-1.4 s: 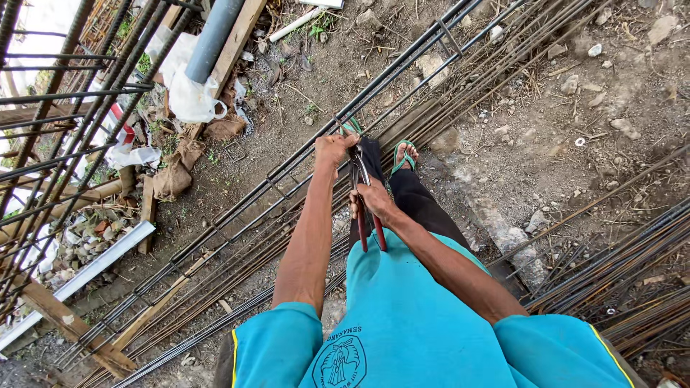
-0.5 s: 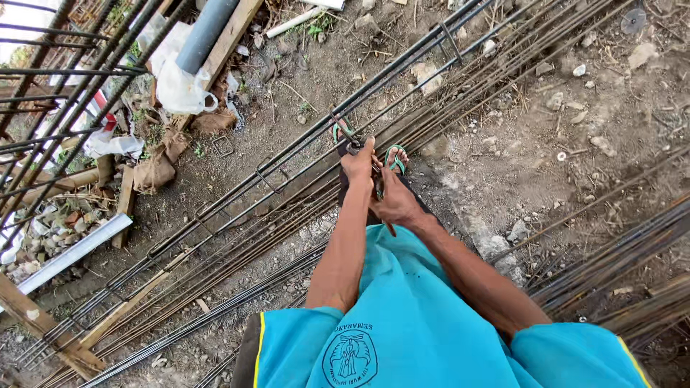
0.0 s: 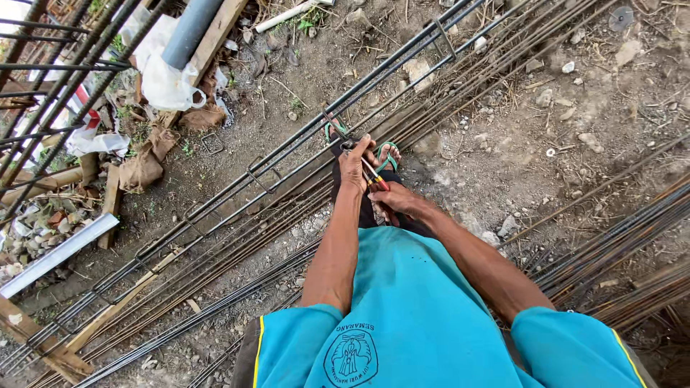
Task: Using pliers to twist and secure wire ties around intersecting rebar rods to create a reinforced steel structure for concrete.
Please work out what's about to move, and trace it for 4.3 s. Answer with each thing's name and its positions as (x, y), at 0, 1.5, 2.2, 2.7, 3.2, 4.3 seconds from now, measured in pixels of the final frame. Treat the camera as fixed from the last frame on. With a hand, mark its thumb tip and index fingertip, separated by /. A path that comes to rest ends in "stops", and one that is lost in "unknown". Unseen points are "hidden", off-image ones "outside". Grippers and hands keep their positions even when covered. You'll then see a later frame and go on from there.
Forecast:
red-handled pliers: (373, 176) (398, 160) (435, 179) (406, 193) (387, 186) (391, 156)
thin black tie wire: hidden hidden (404, 149) (381, 161) (355, 176) hidden
left hand: (369, 135)/(374, 146) (371, 138)/(387, 137) (389, 143)/(397, 139) (386, 158)/(387, 145) (347, 164)/(350, 154) (310, 121)/(318, 118)
right hand: (371, 197)/(373, 203) (406, 191)/(415, 188) (423, 165)/(415, 174) (382, 183)/(388, 195) (358, 180)/(363, 194) (380, 163)/(372, 158)

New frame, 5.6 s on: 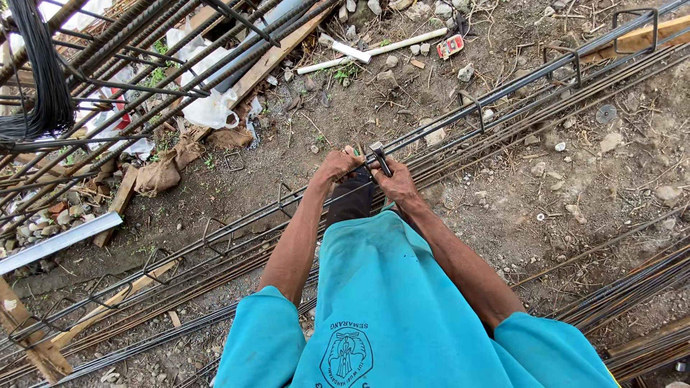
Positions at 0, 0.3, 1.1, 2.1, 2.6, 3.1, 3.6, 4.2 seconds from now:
red-handled pliers: (386, 167) (384, 169) (382, 161) (378, 163) (375, 161) (370, 157) (372, 153) (374, 149)
left hand: (356, 155)/(352, 162) (362, 157)/(357, 159) (352, 149)/(358, 155) (368, 155)/(361, 161) (360, 153)/(353, 160) (355, 154)/(349, 155) (358, 150)/(352, 154) (361, 147)/(347, 141)
right hand: (375, 171)/(371, 166) (370, 169)/(367, 165) (370, 165)/(369, 162) (366, 161)/(366, 160) (366, 161)/(369, 166) (368, 163)/(370, 167) (371, 164)/(371, 167) (367, 158)/(367, 161)

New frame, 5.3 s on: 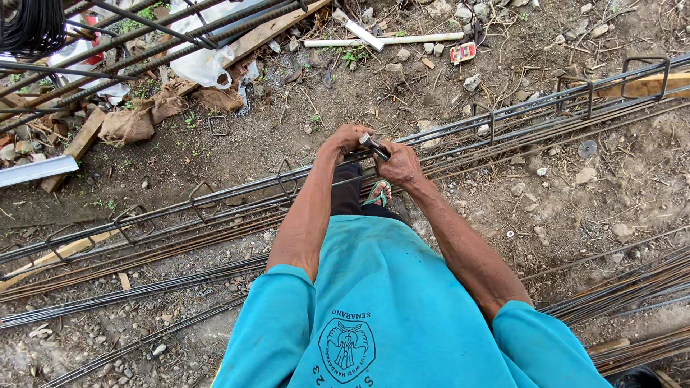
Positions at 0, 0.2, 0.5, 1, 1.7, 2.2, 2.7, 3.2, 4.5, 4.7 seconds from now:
red-handled pliers: (379, 151) (379, 144) (374, 135) (393, 140) (396, 141) (382, 141) (394, 138) (380, 126) (434, 122) (417, 115)
left hand: (364, 140)/(372, 133) (370, 141)/(368, 133) (364, 158)/(378, 143) (359, 150)/(360, 146) (357, 148)/(355, 151) (378, 153)/(368, 148) (370, 148)/(366, 141) (371, 151)/(365, 140) (376, 128)/(378, 126) (378, 130)/(379, 126)
right hand: (375, 156)/(374, 155) (377, 153)/(376, 158) (376, 145)/(376, 150) (381, 147)/(377, 145) (389, 147)/(372, 134) (379, 148)/(374, 143) (382, 143)/(386, 139) (365, 130)/(371, 128) (426, 132)/(417, 132) (415, 126)/(412, 124)

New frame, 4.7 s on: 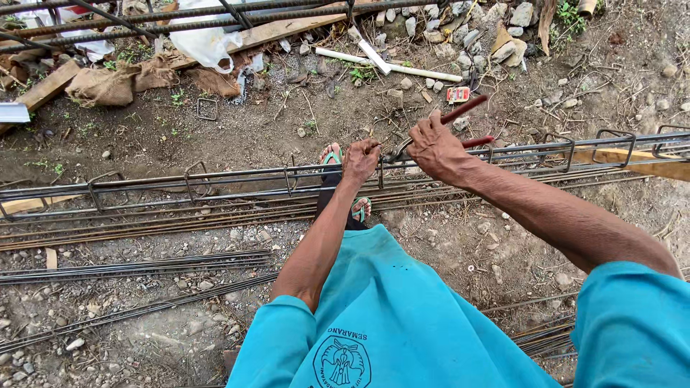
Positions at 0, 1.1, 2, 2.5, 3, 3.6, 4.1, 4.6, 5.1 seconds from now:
red-handled pliers: (433, 138) (428, 137) (424, 127) (424, 130) (422, 132) (431, 154) (436, 150) (438, 153) (444, 163)
left hand: (382, 146)/(383, 143) (380, 147)/(384, 142) (384, 182)/(385, 142) (383, 187)/(383, 142) (375, 179)/(371, 173) (418, 174)/(402, 140) (428, 167)/(434, 141) (438, 161)/(434, 130) (453, 167)/(445, 155)
right hand: (430, 148)/(426, 146) (423, 150)/(427, 149) (434, 129)/(433, 126) (441, 122)/(435, 120) (445, 126)/(432, 124) (436, 166)/(446, 172) (457, 146)/(452, 136) (452, 153)/(447, 128) (447, 172)/(460, 162)

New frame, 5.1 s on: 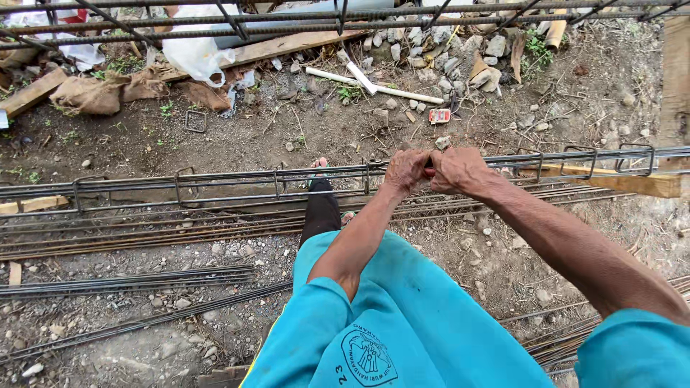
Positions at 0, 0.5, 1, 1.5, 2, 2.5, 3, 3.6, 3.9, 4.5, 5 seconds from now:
red-handled pliers: (429, 170) (441, 214) (428, 271) (440, 269) (449, 264) (435, 281) (432, 270) (426, 234) (427, 237) (439, 241) (548, 219)
thin black tie wire: hidden hidden hidden hidden hidden hidden hidden hidden hidden outside (262, 42)
left hand: (438, 175)/(430, 163) (451, 233)/(438, 220) (410, 240)/(410, 239) (426, 236)/(427, 234) (346, 172)/(346, 160) (355, 168)/(351, 169) (349, 153)/(339, 164) outside outside outside (230, 239)/(228, 104)
right hand: (432, 177)/(444, 169) (445, 221)/(445, 210) (434, 298)/(435, 300) (437, 305)/(434, 300) (437, 283)/(438, 265) (422, 285)/(422, 276) (423, 272)/(413, 271) (413, 240)/(404, 241) (413, 241)/(405, 244) (423, 247)/(419, 249) (504, 221)/(512, 224)

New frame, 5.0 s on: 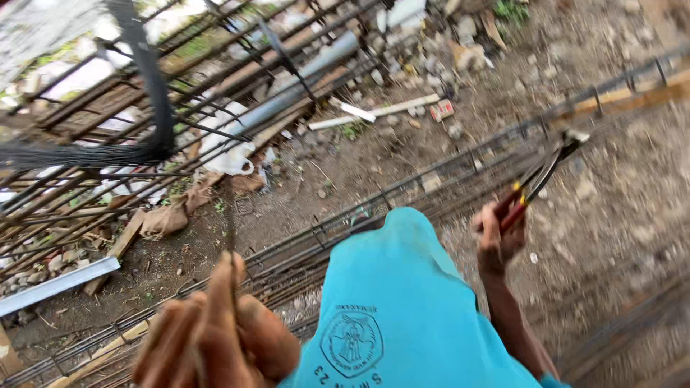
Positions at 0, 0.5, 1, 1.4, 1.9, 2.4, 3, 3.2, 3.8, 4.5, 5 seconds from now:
red-handled pliers: (525, 190) (578, 230) outside outside outside outside (649, 217) (632, 231) (579, 240) (526, 206) (489, 195)
thin black tie wire: (230, 228) (442, 294) outside outside outside outside (629, 196) (605, 210) (542, 218) (480, 191) (461, 182)
left hand: (241, 305)/(227, 254) (442, 365)/(434, 325) (620, 293)/(669, 272) (626, 277)/(631, 263) (458, 198)/(431, 175) (452, 185)/(417, 172) (474, 180)/(465, 177) (473, 173)/(463, 176) (471, 179)/(462, 184) (460, 181)/(454, 179) (447, 173)/(449, 173)
right hand: (490, 205)/(499, 205) (547, 234)/(516, 220) outside outside (678, 231)/(663, 225) (662, 195)/(647, 193) (625, 215)/(615, 208) (614, 232)/(601, 221) (562, 240)/(550, 232) (509, 207)/(490, 194) (479, 194)/(476, 191)

